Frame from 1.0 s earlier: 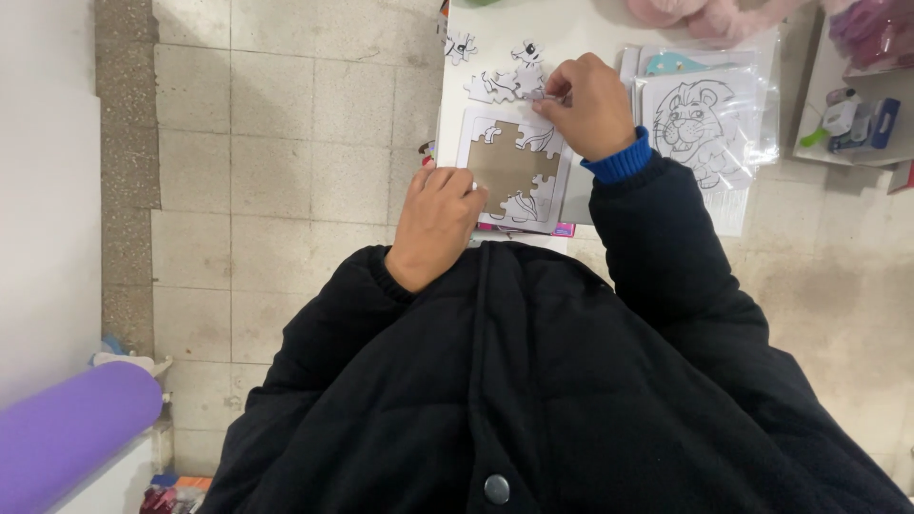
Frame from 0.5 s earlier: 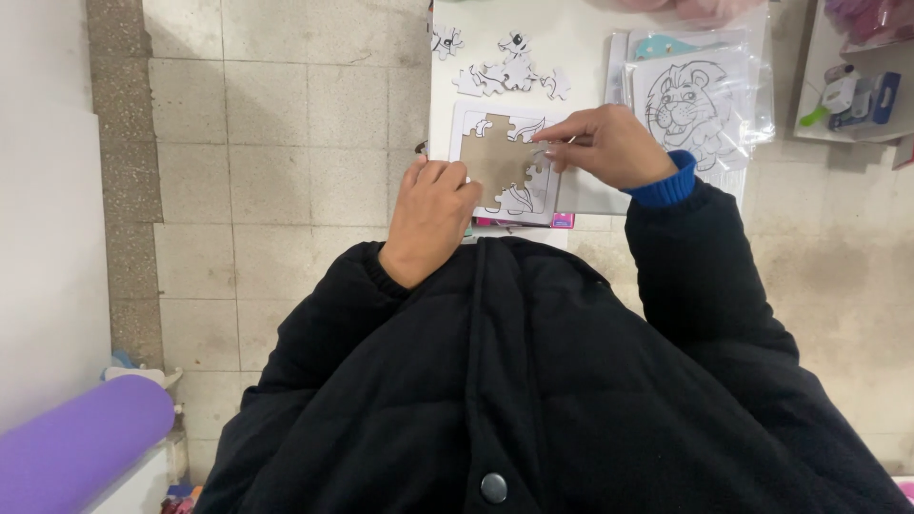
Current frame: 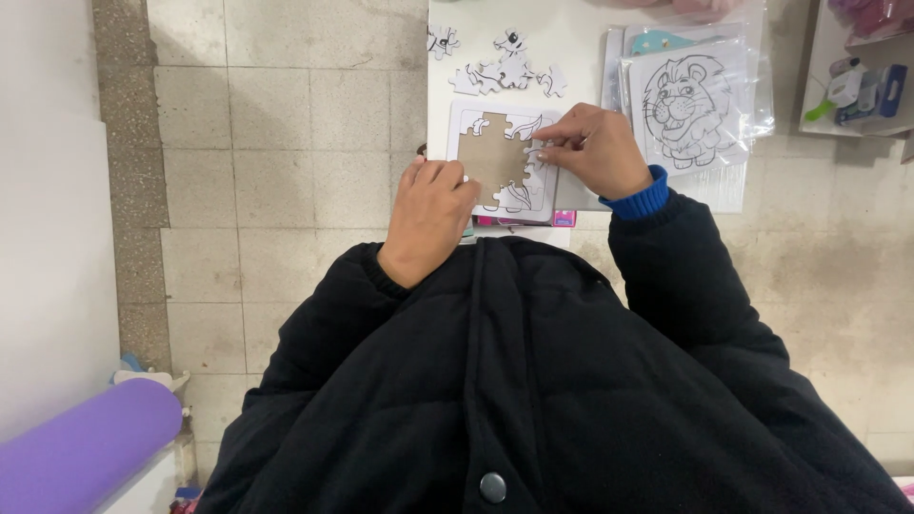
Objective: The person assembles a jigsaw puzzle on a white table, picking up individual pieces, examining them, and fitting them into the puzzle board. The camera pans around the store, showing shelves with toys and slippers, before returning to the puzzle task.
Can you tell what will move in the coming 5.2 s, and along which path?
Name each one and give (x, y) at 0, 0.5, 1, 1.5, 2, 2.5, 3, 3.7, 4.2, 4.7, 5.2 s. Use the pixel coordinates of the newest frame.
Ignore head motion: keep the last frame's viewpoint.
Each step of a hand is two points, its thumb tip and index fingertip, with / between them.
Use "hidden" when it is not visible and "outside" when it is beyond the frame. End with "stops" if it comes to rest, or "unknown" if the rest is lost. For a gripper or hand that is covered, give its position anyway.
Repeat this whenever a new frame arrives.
white jigsaw piece with line drawing: (533, 153) (533, 152) (539, 155) (542, 68) (515, 43) stops
mostly blank white jigsaw piece: (514, 67) (514, 67) (514, 67) (514, 67) (523, 79) (546, 149) (538, 152) (531, 149) stops
right hand: (543, 156)/(536, 135) (545, 164)/(538, 135) (552, 151)/(552, 143) (540, 80)/(543, 57) (526, 72)/(536, 60) (549, 149)/(549, 146) (546, 148)/(543, 140) (537, 158)/(541, 137) (536, 164)/(542, 142) (534, 193)/(536, 163) (528, 209)/(533, 182)

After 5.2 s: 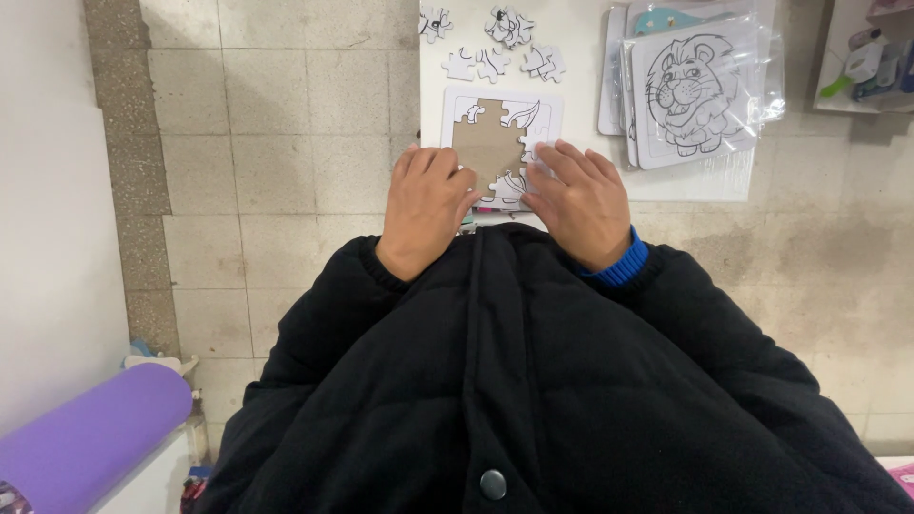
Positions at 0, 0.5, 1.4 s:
left hand: (479, 199)/(471, 183) (484, 202)/(492, 187) (486, 203)/(495, 188)

